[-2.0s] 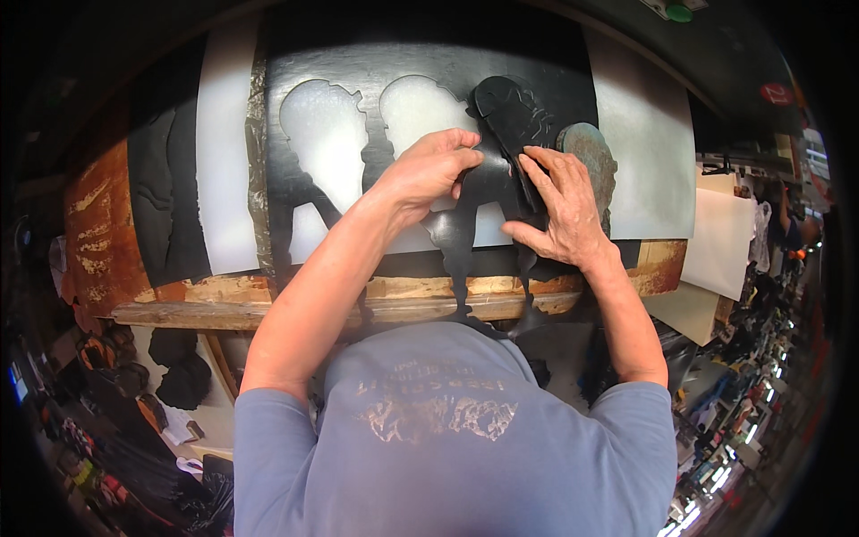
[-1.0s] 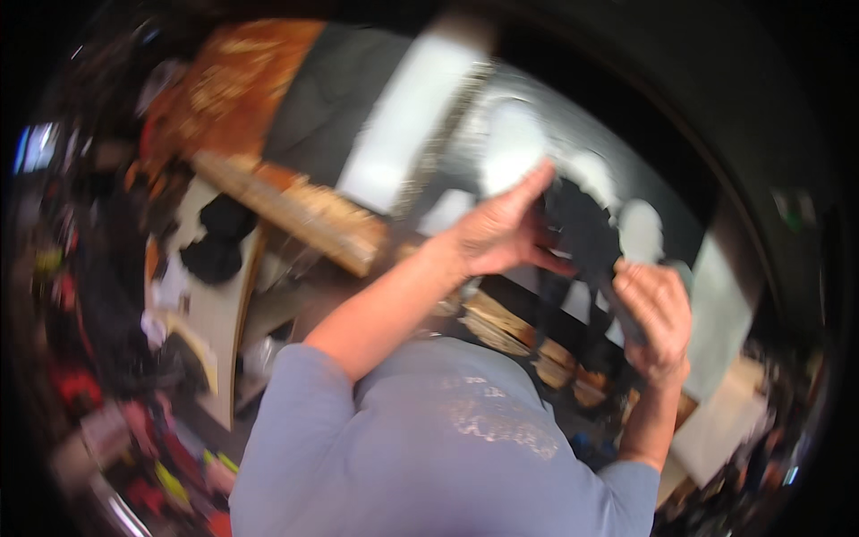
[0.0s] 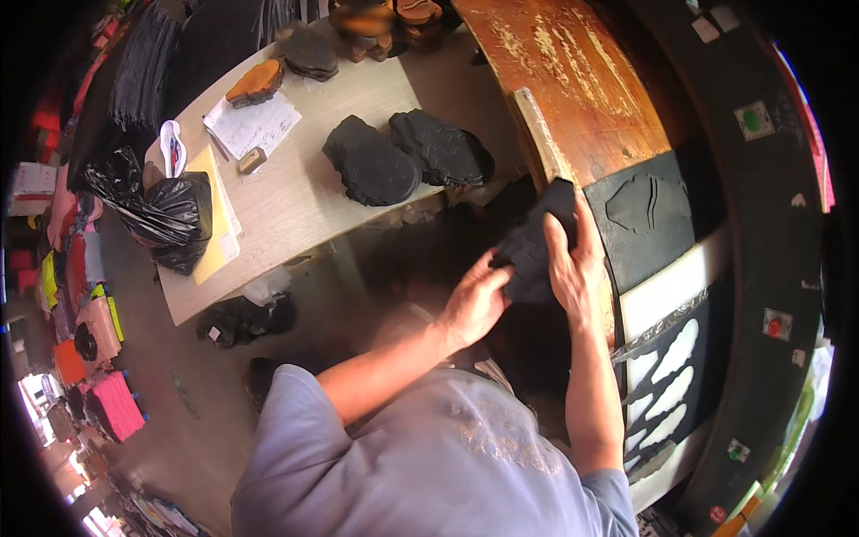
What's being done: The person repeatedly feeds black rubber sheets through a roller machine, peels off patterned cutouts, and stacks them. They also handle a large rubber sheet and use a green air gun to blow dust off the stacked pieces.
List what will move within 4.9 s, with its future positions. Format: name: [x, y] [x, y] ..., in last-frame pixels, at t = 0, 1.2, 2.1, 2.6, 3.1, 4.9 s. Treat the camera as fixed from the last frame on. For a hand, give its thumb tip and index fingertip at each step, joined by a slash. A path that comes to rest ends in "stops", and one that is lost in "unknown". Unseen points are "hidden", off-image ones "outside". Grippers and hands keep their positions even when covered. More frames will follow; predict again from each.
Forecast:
stack of black rubber sole cutouts: [536, 246] [368, 168] [369, 159] [358, 194] [363, 203] [337, 234]
left hand: [509, 267]/[516, 247] [348, 155]/[338, 164] [344, 167]/[345, 156] [341, 189]/[360, 177] [339, 217]/[366, 207] [297, 250]/[320, 226]
right hand: [551, 220]/[568, 192] [360, 146]/[385, 125] [352, 167]/[379, 128] [331, 175]/[367, 143] [351, 189]/[388, 149] [467, 16]/outside

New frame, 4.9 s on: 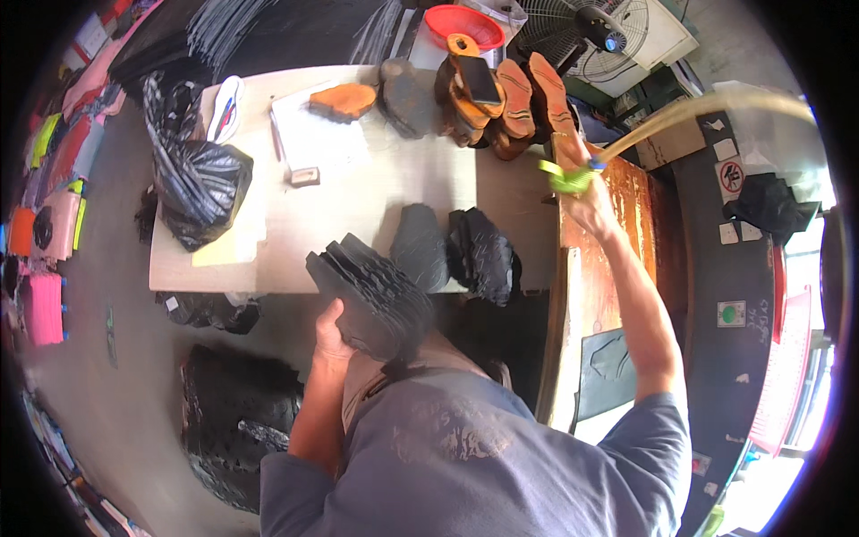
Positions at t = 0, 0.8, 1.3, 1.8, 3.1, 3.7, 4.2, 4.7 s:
stack of black rubber sole cutouts: [372, 298] [471, 255] [517, 274] [482, 247] [425, 255] [247, 325] [247, 302] [260, 316]
green air gun with hose: [570, 177] [538, 267] [575, 234] [450, 143] [366, 221] [413, 205] [426, 179] [414, 238]
left hand: [332, 299]/[356, 282] [428, 220]/[499, 211] [475, 250]/[531, 246] [436, 249]/[477, 211] [427, 274]/[410, 220] [239, 343]/[246, 317] [232, 335]/[237, 306] [237, 338]/[249, 311]
right hand: [565, 165]/[568, 141] [590, 181]/[548, 194] [694, 222]/[642, 240] [557, 244]/[539, 242] [390, 233]/[382, 219] [423, 234]/[405, 222] [444, 200]/[439, 197] [414, 258]/[403, 244]

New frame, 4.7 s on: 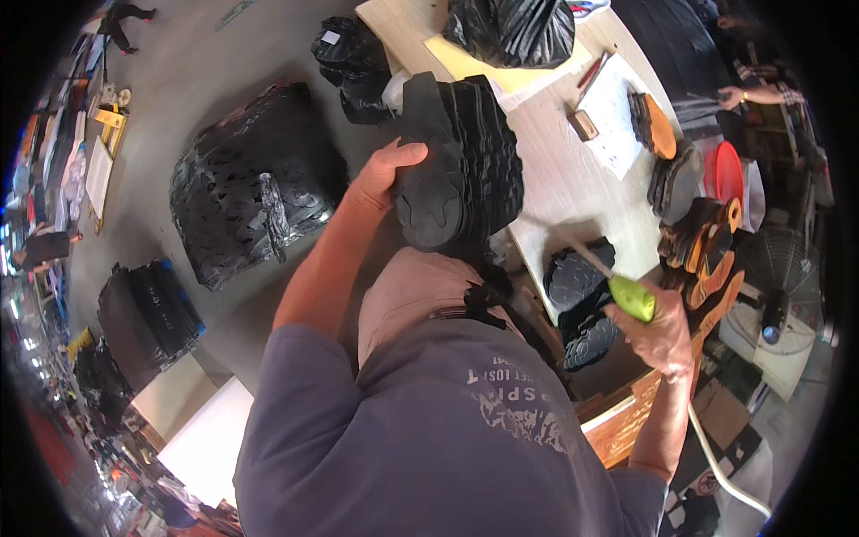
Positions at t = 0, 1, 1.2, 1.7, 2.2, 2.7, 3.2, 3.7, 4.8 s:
stack of black rubber sole cutouts: [456, 161] [430, 227] [442, 185] [474, 160] [454, 158] [470, 174] [469, 168] [476, 248] [506, 173]
green air gun with hose: [631, 297] [587, 316] [585, 329] [576, 348] [583, 343] [596, 337] [607, 316] [647, 288] [628, 327]
left hand: [419, 148]/[446, 141] [407, 211]/[430, 200] [388, 170]/[425, 155] [399, 136]/[450, 115] [386, 137]/[436, 120] [403, 140]/[451, 132] [444, 154]/[461, 144] [463, 265]/[501, 213] [469, 164]/[497, 160]
right hand: [616, 306]/[619, 286] [567, 333]/[573, 320] [560, 347]/[566, 332] [554, 356]/[559, 347] [554, 356]/[560, 343] [568, 351]/[574, 339] [574, 333]/[581, 324] [625, 311]/[627, 300] [606, 342]/[613, 340]

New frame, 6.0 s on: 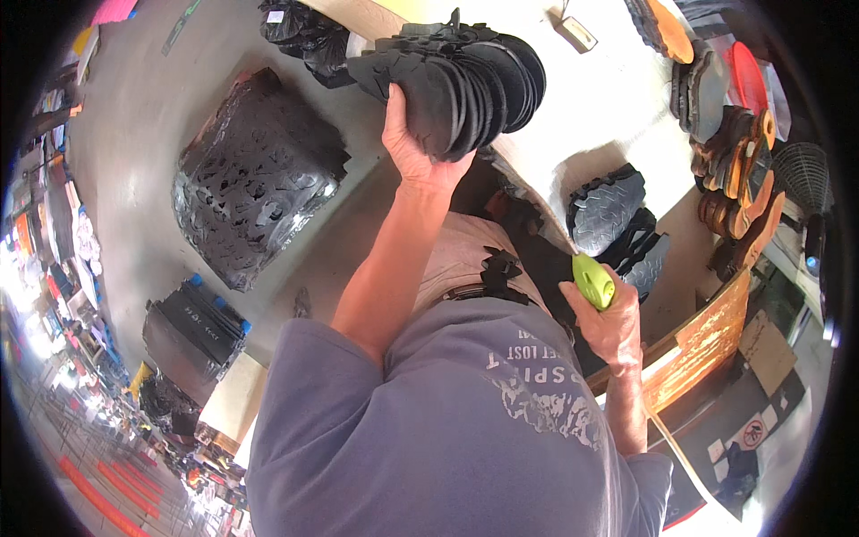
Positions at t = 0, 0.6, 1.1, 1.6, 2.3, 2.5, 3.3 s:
stack of black rubber sole cutouts: [454, 87] [476, 87] [515, 90] [544, 88] [536, 82] stops
green air gun with hose: [592, 282] [618, 268] [610, 281] [713, 332] [711, 342] [719, 342] [719, 342]
left hand: [381, 87]/[423, 56] [418, 72]/[450, 59] [481, 61]/[507, 65] [565, 87]/[533, 66] [598, 200]/[574, 157] [596, 206]/[577, 178] [604, 219]/[583, 176]
right hand: [566, 290]/[575, 277] [591, 273]/[597, 262] [588, 289]/[595, 274] [698, 329]/[701, 338] [711, 341]/[728, 348] [657, 261]/[670, 248] [574, 235]/[588, 245]

